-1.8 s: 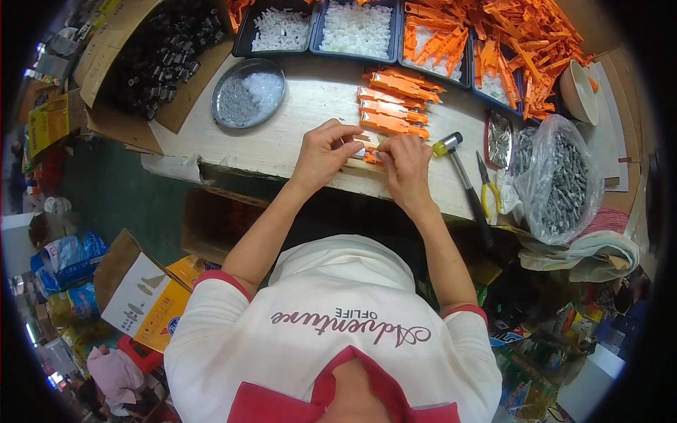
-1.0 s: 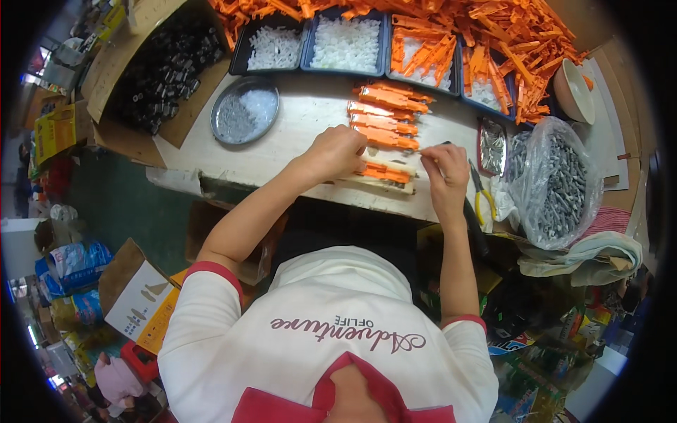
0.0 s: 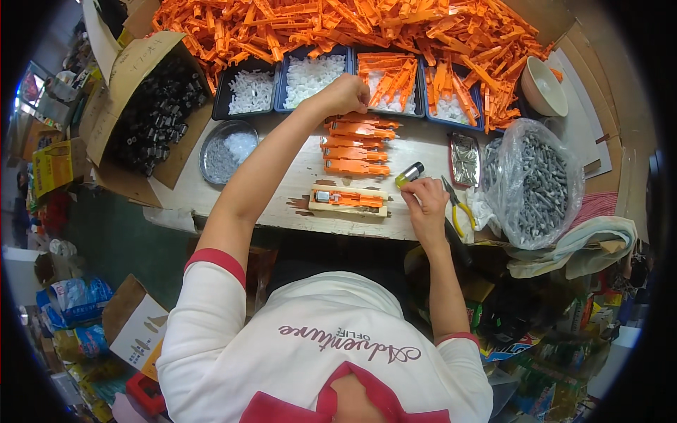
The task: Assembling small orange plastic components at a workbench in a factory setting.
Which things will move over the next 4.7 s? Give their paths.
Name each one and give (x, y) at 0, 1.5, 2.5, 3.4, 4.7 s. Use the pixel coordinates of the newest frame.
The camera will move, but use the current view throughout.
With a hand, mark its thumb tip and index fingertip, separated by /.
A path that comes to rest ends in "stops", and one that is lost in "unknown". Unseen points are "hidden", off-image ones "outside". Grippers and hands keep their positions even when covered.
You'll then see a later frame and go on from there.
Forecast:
orange plastic housing half: (350, 199) (350, 199) (350, 199) (353, 198) (364, 200)
left hand: (363, 110)/(364, 104) (343, 204)/(344, 201) (342, 202)/(346, 193) (344, 203)/(342, 195) (429, 117)/(433, 117)
right hand: (404, 194)/(404, 190) (362, 199)/(356, 196) (359, 202)/(358, 197) (368, 195)/(363, 189) (459, 175)/(459, 171)

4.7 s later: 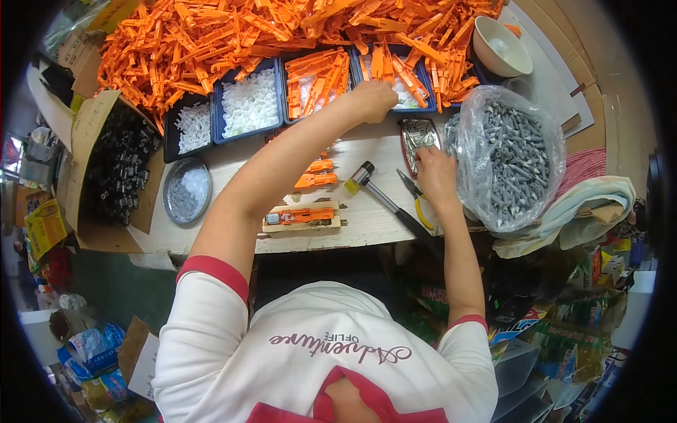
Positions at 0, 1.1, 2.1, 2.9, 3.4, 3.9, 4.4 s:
small white plastic insert: hidden (357, 137) (307, 207) (302, 208) (302, 209) hidden hidden
small metal spring: hidden (415, 151) (310, 205) (305, 210) hidden hidden hidden
left hand: (376, 109)/(381, 107) (362, 124)/(363, 122) (300, 208)/(303, 201) (296, 211)/(299, 204) (300, 220)/(297, 214) stops
right hand: (421, 162)/(421, 158) (417, 156)/(415, 150) (314, 199)/(311, 199) (311, 215)/(307, 211) (316, 213)/(312, 211) (319, 211)/(313, 211) (316, 215)/(311, 213)

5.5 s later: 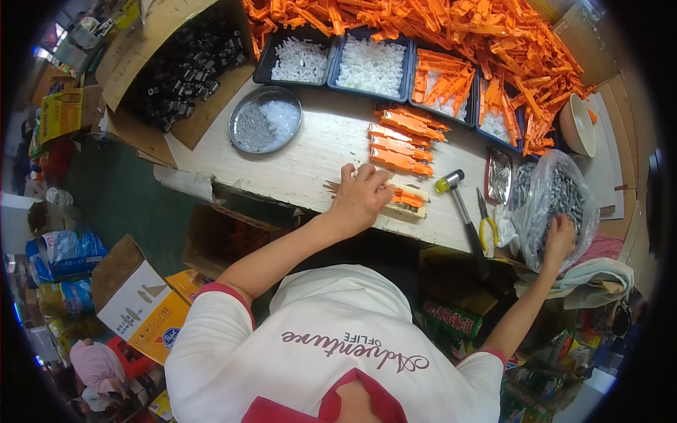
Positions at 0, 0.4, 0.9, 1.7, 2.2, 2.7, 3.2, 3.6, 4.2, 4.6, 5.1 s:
grey plastic plunger rod: hidden hidden hidden hidden hidden (418, 181) (397, 182) (397, 187) (417, 201) (414, 199) (410, 199)
white plastic nozzle tube: hidden hidden (311, 53) hidden hidden (311, 143) (376, 172) (382, 182) (398, 190) stops
left hand: (385, 200)/(389, 192) (323, 77)/(315, 73) (313, 60)/(306, 56) (262, 140)/(267, 134) (265, 136)/(266, 131) (302, 146)/(303, 140) (364, 174)/(367, 167) (373, 182)/(379, 175) (390, 195)/(393, 182) (391, 196)/(393, 183) (390, 196)/(390, 189)
right hand: (556, 219)/(560, 216) (549, 221)/(555, 215) (550, 219)/(552, 221) (568, 208)/(570, 201) (553, 200)/(556, 189) (433, 187)/(432, 174) (399, 189)/(401, 175) (403, 190)/(399, 184) (427, 201)/(425, 202) (422, 198)/(421, 200) (418, 197)/(420, 200)

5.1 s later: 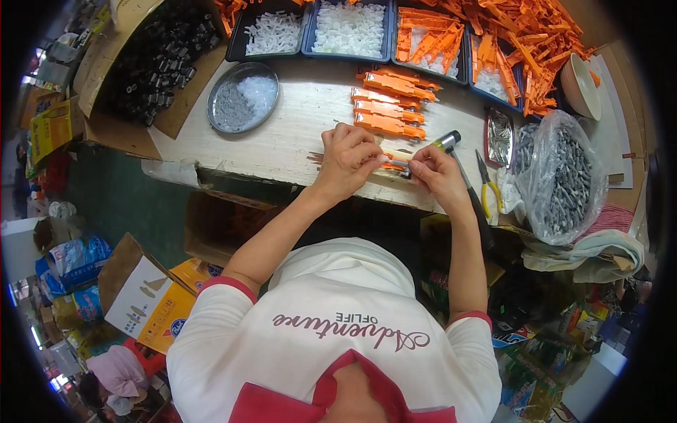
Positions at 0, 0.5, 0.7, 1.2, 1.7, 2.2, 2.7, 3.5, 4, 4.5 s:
orange plastic housing half: hidden hidden hidden hidden hidden (445, 63) (414, 126) (418, 27) (413, 55) (413, 55)
left hand: (380, 163)/(380, 155) (377, 164)/(377, 162) (375, 167)/(376, 163) (376, 167)/(377, 165) (376, 167)/(377, 165) (379, 149)/(376, 118) (373, 149)/(376, 123) (361, 146)/(361, 129) (346, 144)/(345, 130) (345, 148)/(345, 135)
right hand: (411, 162)/(414, 165) (412, 159)/(420, 162) (431, 115)/(436, 113) (418, 62)/(408, 48) (432, 34)/(419, 24) (455, 72)/(450, 57) (423, 130)/(419, 110) (445, 35)/(456, 38) (460, 21)/(460, 25) (445, 35)/(453, 37)

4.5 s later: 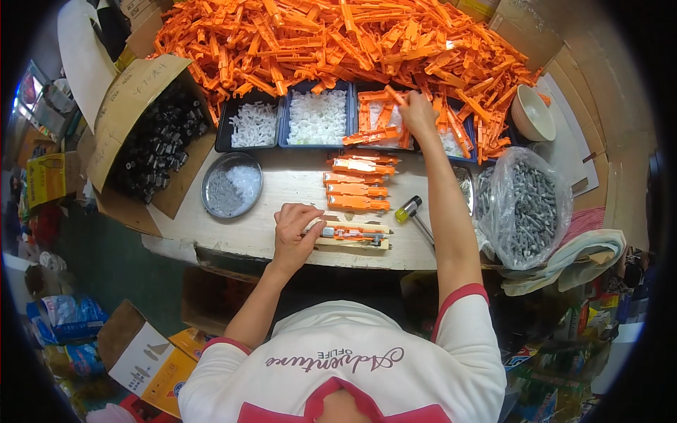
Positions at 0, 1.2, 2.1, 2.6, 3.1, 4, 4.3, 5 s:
orange plastic housing cover: (400, 99) (339, 227) (353, 229) (356, 225) (353, 227) (349, 227) (348, 227) (354, 230)
yellow-faced mallet: (427, 235) (427, 235) (389, 246) (386, 238) (384, 238) (358, 215) (348, 212) (365, 228)
left hand: (321, 224)/(320, 213) (325, 234)/(334, 213) (322, 236)/(353, 232) (322, 234)/(350, 232) (329, 230)/(344, 215) (351, 263)/(364, 248) (354, 264)/(363, 250) (330, 246)/(332, 227)
right hand: (400, 104)/(407, 103) (346, 236)/(341, 220) (395, 247)/(396, 238) (392, 243)/(400, 244) (388, 241)/(396, 242) (368, 211)/(373, 211) (359, 212)/(365, 213) (378, 224)/(383, 224)

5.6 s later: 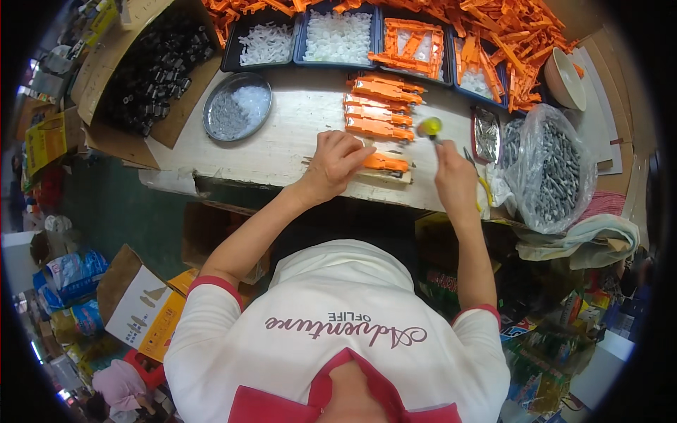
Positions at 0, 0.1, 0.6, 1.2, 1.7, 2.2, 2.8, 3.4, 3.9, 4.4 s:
orange plastic housing half: hidden (381, 153) (377, 104) hidden hidden hidden hidden hidden hidden hidden
orange plastic housing cover: (379, 162) (383, 148) (377, 100) hidden hidden hidden hidden hidden hidden hidden
orange plastic housing half: (399, 61) (399, 61) (395, 59) (382, 116) (369, 171) (358, 159) (345, 155) (347, 159) (353, 159) (359, 161)
yellow-faced mallet: (440, 150) (458, 156) (448, 174) stops
black and silver clip: hidden hidden hidden hidden hidden (193, 125) (189, 152) (196, 154) (346, 144) (354, 145)
black and silver clip: hidden hidden hidden hidden hidden (186, 113) (187, 140) stops
left hand: (357, 164)/(370, 145) (365, 150)/(376, 138) (359, 107)/(366, 100) (169, 100)/(151, 95) (186, 90)/(176, 82) (195, 133)/(182, 113) (200, 152)/(188, 146) (197, 159)/(196, 149) (341, 144)/(339, 146) (351, 151)/(347, 145)
right hand: (430, 153)/(432, 151) (454, 159)/(457, 152) (407, 84)/(407, 72) (424, 77)/(415, 62) (407, 176)/(402, 167) (385, 175)/(373, 158) (363, 176)/(352, 152) (364, 176)/(351, 152) (367, 164)/(365, 149) (368, 163)/(365, 149)

